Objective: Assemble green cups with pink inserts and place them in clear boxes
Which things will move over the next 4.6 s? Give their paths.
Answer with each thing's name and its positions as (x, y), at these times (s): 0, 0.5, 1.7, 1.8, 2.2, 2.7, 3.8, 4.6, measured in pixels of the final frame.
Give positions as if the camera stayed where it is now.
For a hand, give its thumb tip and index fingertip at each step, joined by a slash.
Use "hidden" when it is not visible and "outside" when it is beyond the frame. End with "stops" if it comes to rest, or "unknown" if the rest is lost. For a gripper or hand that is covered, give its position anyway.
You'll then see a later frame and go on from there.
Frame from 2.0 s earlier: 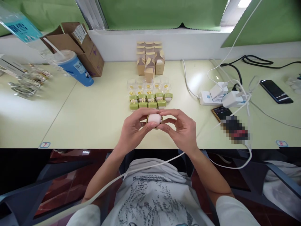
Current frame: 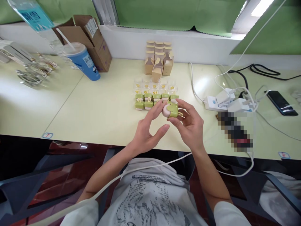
green cup with loop handle: (173, 110) (181, 109) (176, 105) stops
pale pink insert: (166, 110) (179, 111) (176, 109) stops
left hand: (168, 128)/(167, 100) (150, 108)/(151, 105) (126, 73)/(122, 83) (126, 75)/(123, 84) (128, 79)/(126, 86) (133, 76)/(129, 74) (136, 77)/(137, 74) (134, 76)/(134, 74)
right hand: (168, 118)/(174, 101) (179, 110)/(179, 106) (184, 79)/(184, 87) (183, 80)/(183, 88) (182, 82)/(180, 89) (183, 81)/(182, 83) (179, 85)/(178, 82) (182, 78)/(180, 78)

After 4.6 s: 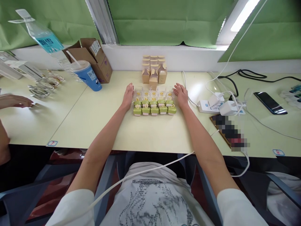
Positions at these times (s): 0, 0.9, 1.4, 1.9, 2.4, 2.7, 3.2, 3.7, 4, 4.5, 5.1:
green cup with loop handle: (172, 109) (172, 109) (172, 109) (171, 111) (181, 104) (176, 115) (170, 117) (166, 121) (165, 121) (160, 119) (163, 119)
pale pink insert: (171, 113) (171, 113) (171, 113) (173, 110) (176, 106) (170, 117) (165, 119) (160, 122) (159, 122) (160, 125) (163, 125)
clear box with yellow sticker: (138, 92) (138, 92) (138, 92) (131, 96) (125, 84) (159, 120) (162, 119) (161, 123) (160, 123) (160, 125) (163, 125)
left hand: (132, 85)/(133, 84) (132, 94)/(132, 91) (131, 95)/(130, 93) (130, 103)/(129, 94) (132, 92)/(126, 83) (162, 129)/(164, 112) (165, 132)/(163, 110) (164, 135)/(163, 113) (164, 134)/(163, 114) (167, 131)/(163, 115) (161, 125)/(161, 115)
right hand: (176, 85)/(174, 85) (176, 92)/(174, 90) (185, 86)/(181, 85) (173, 109)/(172, 109) (184, 101)/(185, 103) (181, 112)/(181, 113) (176, 114)/(175, 116) (169, 117)/(171, 122) (168, 118)/(168, 122) (160, 132)/(160, 115) (160, 128)/(160, 113)

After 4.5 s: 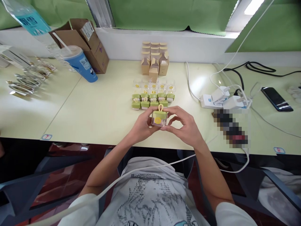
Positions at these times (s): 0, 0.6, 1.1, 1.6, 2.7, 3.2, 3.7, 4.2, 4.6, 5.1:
green cup with loop handle: (160, 115) (163, 115) (160, 113) (134, 67) (136, 78) stops
clear box with yellow sticker: (159, 121) (162, 121) (160, 118) (134, 71) (137, 82) stops
green cup with pink insert: (163, 104) (163, 104) (163, 104) (163, 104) (163, 104) (163, 106) (178, 90) (165, 90) (164, 95) (163, 96)
clear box with yellow sticker: (136, 85) (136, 85) (136, 85) (136, 85) (136, 85) (135, 86) (126, 69) (148, 91) (152, 94) (154, 96)
left hand: (167, 128)/(163, 110) (160, 121)/(161, 110) (159, 125)/(159, 110) (139, 73)/(129, 63) (139, 83)/(133, 77) (135, 91)/(134, 90) (130, 82)/(127, 78) (150, 100)/(154, 85) (154, 104)/(157, 89) (155, 104)/(157, 90)
right hand: (160, 129)/(159, 110) (159, 124)/(160, 109) (159, 121)/(158, 106) (173, 111)/(169, 105) (167, 103)/(164, 101) (162, 108)/(164, 106) (179, 91)/(177, 84) (169, 87)/(165, 81) (165, 98)/(166, 89) (163, 99)/(165, 90)

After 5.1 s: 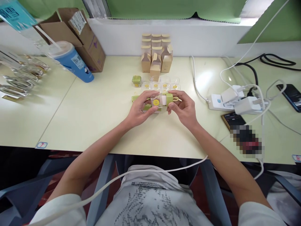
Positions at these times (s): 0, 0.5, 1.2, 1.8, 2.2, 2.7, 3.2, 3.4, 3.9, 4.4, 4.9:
green cup with pink insert: (167, 100) (163, 101) (161, 110) (159, 103) (161, 105) (156, 100) (129, 84) (134, 86) (136, 86) stops
clear box with yellow sticker: (157, 102) (157, 102) (159, 112) (159, 108) (161, 110) (156, 106) (129, 89) (134, 90) stops
left hand: (158, 109)/(160, 93) (159, 112)/(162, 94) (164, 127)/(165, 101) (162, 115)/(156, 100) (163, 116)/(159, 102) (154, 108)/(151, 96) (131, 89)/(124, 85) (135, 92)/(127, 85) (137, 94)/(127, 84) (137, 94)/(129, 83) (132, 79)/(133, 78)
right hand: (168, 104)/(169, 93) (168, 102)/(165, 94) (165, 106)/(166, 98) (160, 116)/(159, 98) (160, 116)/(160, 100) (160, 112)/(161, 96) (170, 104)/(163, 103) (173, 101)/(167, 101) (184, 98)/(181, 92) (178, 97)/(178, 93) (169, 103)/(175, 97)

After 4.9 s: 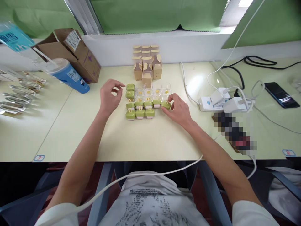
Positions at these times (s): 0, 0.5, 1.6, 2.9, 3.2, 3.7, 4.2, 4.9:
green cup with pink insert: (166, 105) (173, 96) (161, 55) (145, 70) (147, 70) (144, 73) (142, 68) (153, 62)
clear box with yellow sticker: (139, 90) hidden hidden (139, 71) (142, 72) (139, 74) (140, 73) (150, 65)
left hand: (126, 88)/(126, 87) (144, 83)/(145, 83) unknown
right hand: (163, 108)/(168, 102) (172, 95)/(174, 93) (159, 50)/(165, 42) (146, 74)/(156, 71) (145, 70)/(156, 77) (139, 68)/(151, 78) (138, 74)/(151, 66) (150, 65)/(160, 65)

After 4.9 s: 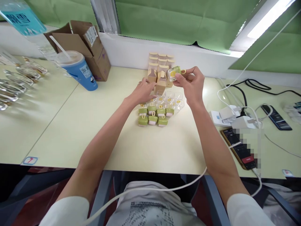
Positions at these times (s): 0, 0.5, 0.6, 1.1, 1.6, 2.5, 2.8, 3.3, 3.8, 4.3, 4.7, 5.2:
green cup with pink insert: (176, 72) (160, 84) (155, 83) (151, 90) (152, 93) stops
clear box with yellow sticker: (172, 75) (157, 87) (153, 86) (151, 94) (152, 97) stops
small kraft carton: (161, 83) (161, 83) (161, 83) (161, 83) (161, 76) (172, 63) (189, 72) (179, 78) (174, 78) stops
left hand: (155, 98)/(157, 87) (144, 92)/(145, 83) (144, 95)/(144, 88) (145, 97)/(145, 89) (143, 95)/(145, 89) (143, 87)/(141, 84) (147, 81)/(150, 82) (149, 84)/(152, 80) (145, 82)/(149, 80) (148, 90)/(151, 82) (152, 98)/(151, 90) (151, 97)/(149, 91)
right hand: (174, 74)/(180, 75) (156, 89)/(161, 83) (152, 89)/(155, 84) (154, 93)/(150, 89) (157, 85)/(154, 87) (170, 71)/(170, 66) (189, 71)/(194, 67) (178, 76)/(179, 72) (174, 76)/(178, 71) (176, 78)/(174, 82) (168, 93)/(165, 91) (167, 93)/(166, 86)

